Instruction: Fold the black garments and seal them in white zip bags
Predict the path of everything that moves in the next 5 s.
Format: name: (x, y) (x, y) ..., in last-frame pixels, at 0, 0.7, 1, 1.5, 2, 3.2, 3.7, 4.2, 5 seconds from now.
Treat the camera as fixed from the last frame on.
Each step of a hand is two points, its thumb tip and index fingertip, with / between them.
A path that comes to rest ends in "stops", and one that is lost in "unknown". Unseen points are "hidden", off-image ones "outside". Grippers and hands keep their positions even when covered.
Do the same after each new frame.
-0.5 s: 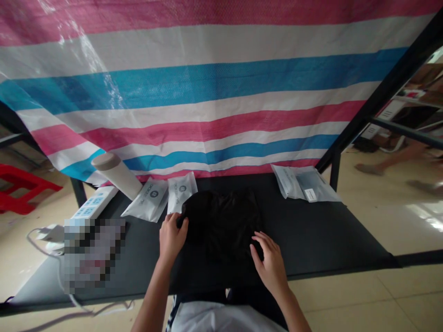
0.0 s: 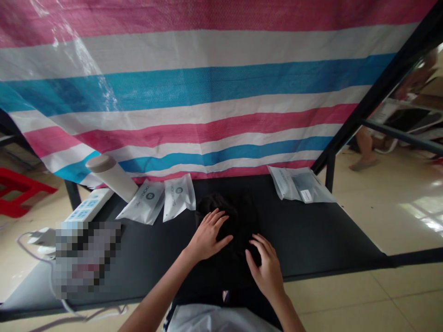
black garment: (232, 226) (231, 244) (230, 244) (227, 222) (227, 222) (229, 229) (230, 243) (231, 245) (232, 228)
left hand: (232, 239)/(231, 219) (206, 296)/(216, 268) (203, 280)/(212, 270) (205, 222)/(201, 224) (204, 224)/(200, 213) (201, 235)/(206, 231) (205, 275)/(217, 257) (214, 269)/(223, 268) (235, 286)/(241, 258)
right hand: (248, 251)/(248, 242) (270, 282)/(260, 276) (266, 277)/(259, 271) (253, 217)/(253, 217) (251, 219)/(252, 203) (263, 226)/(258, 226) (267, 222)/(255, 223) (249, 237)/(232, 230) (243, 228)/(227, 221)

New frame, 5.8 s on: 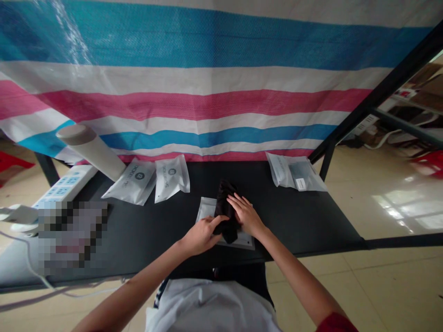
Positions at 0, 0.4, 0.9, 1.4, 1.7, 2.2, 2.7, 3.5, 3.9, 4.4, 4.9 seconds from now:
black garment: (227, 210) (228, 203) (224, 201) (227, 198) (231, 193) (226, 197) (234, 203) (224, 233) (230, 232) (220, 233) hidden
white zip bag: (209, 211) (209, 211) (209, 211) (209, 211) (209, 211) (201, 225) (194, 231) (203, 220) (204, 215) (196, 222) (204, 223)
left hand: (219, 234)/(229, 220) (223, 204)/(224, 197) (225, 201)/(223, 196) (227, 199)/(220, 200) (231, 189)/(221, 195) (226, 208)/(217, 207) (215, 240)/(213, 246) (209, 233)/(209, 238) (209, 234)/(212, 242) (206, 232)/(207, 238) (217, 239)/(216, 245)
right hand: (237, 213)/(225, 199) (240, 215)/(233, 208) (232, 220)/(225, 210) (230, 201)/(229, 196) (232, 196)/(236, 185) (229, 202)/(232, 195) (236, 210)/(235, 198) (226, 243)/(215, 226) (233, 236)/(222, 219) (223, 238)/(214, 224) (221, 212)/(222, 204)

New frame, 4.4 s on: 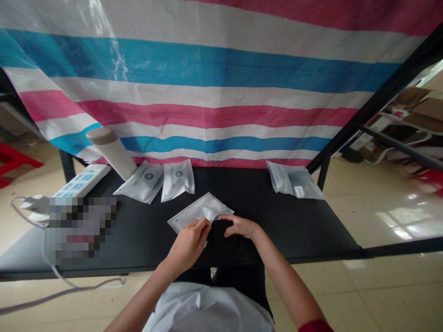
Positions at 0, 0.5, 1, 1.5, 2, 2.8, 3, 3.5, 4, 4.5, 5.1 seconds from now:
white zip bag: (201, 215) (207, 219) (212, 223) (213, 222) (213, 222) (231, 238) (233, 234) (307, 166) (294, 176) stops
white zip bag: (178, 180) (178, 180) (178, 180) (178, 180) (178, 180) (178, 180) (178, 180) (178, 180) (177, 179) (207, 220) (212, 255)
left hand: (209, 227)/(209, 234) (219, 235)/(218, 242) (226, 237)/(227, 242) (233, 252)/(230, 234) (230, 247)/(228, 251) (247, 273)/(253, 276) (246, 266)/(250, 273) (219, 244)/(223, 249) (194, 193)/(194, 188) (211, 228)/(211, 212) (221, 204)/(223, 206)
right hand: (224, 236)/(216, 223) (223, 212)/(224, 206) (224, 222)/(218, 221) (235, 227)/(231, 223) (231, 242)/(235, 239) (248, 207)/(253, 208) (244, 220)/(243, 226) (317, 173)/(316, 172) (318, 205)/(313, 200) (254, 203)/(249, 208) (225, 208)/(226, 216)

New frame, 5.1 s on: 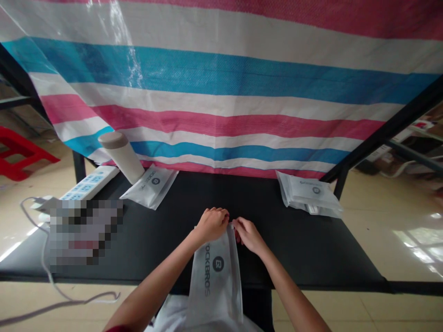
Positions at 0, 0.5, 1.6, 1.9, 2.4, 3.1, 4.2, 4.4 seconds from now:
white zip bag: (216, 272) (216, 275) (216, 232) (221, 234) (225, 235) (228, 246) stops
black garment: hidden hidden hidden hidden (265, 219) (231, 220) (232, 230) (232, 230)
left hand: (228, 217)/(229, 219) (225, 223)/(226, 228) (212, 219)/(213, 207) (227, 218)/(226, 207) (235, 224)/(236, 212) (211, 214)/(207, 208) (214, 219)/(214, 225) (217, 220)/(219, 225)
right hand: (232, 221)/(233, 230) (227, 223)/(229, 233) (229, 222)/(226, 225) (226, 232)/(227, 231) (265, 216)/(267, 213) (254, 222)/(254, 219) (262, 219)/(259, 219) (257, 218)/(252, 225)

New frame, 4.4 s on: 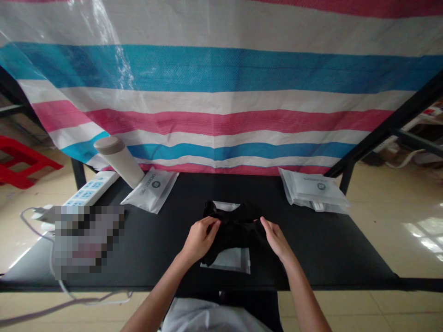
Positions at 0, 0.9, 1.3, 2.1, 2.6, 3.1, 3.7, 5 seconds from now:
black garment: (235, 231) (233, 226) (222, 218) (226, 218) stops
left hand: (220, 222)/(222, 227) (217, 219)/(221, 217) (153, 218)/(153, 215) (214, 238)/(208, 204) (214, 236)/(207, 203) unknown
right hand: (261, 218)/(257, 225) (249, 222)/(245, 215) (248, 224)/(248, 213) (246, 230)/(252, 209) (245, 231)/(252, 209) unknown

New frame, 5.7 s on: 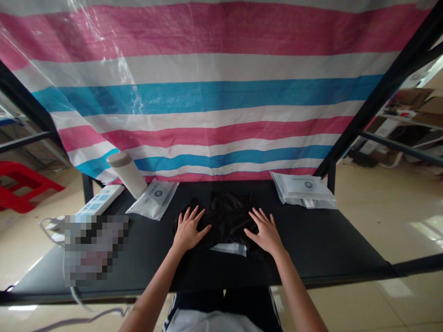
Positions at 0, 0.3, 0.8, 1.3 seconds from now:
left hand: (210, 225)/(206, 209) (209, 224)/(206, 209) (180, 225)/(174, 219) (188, 209)/(187, 210)

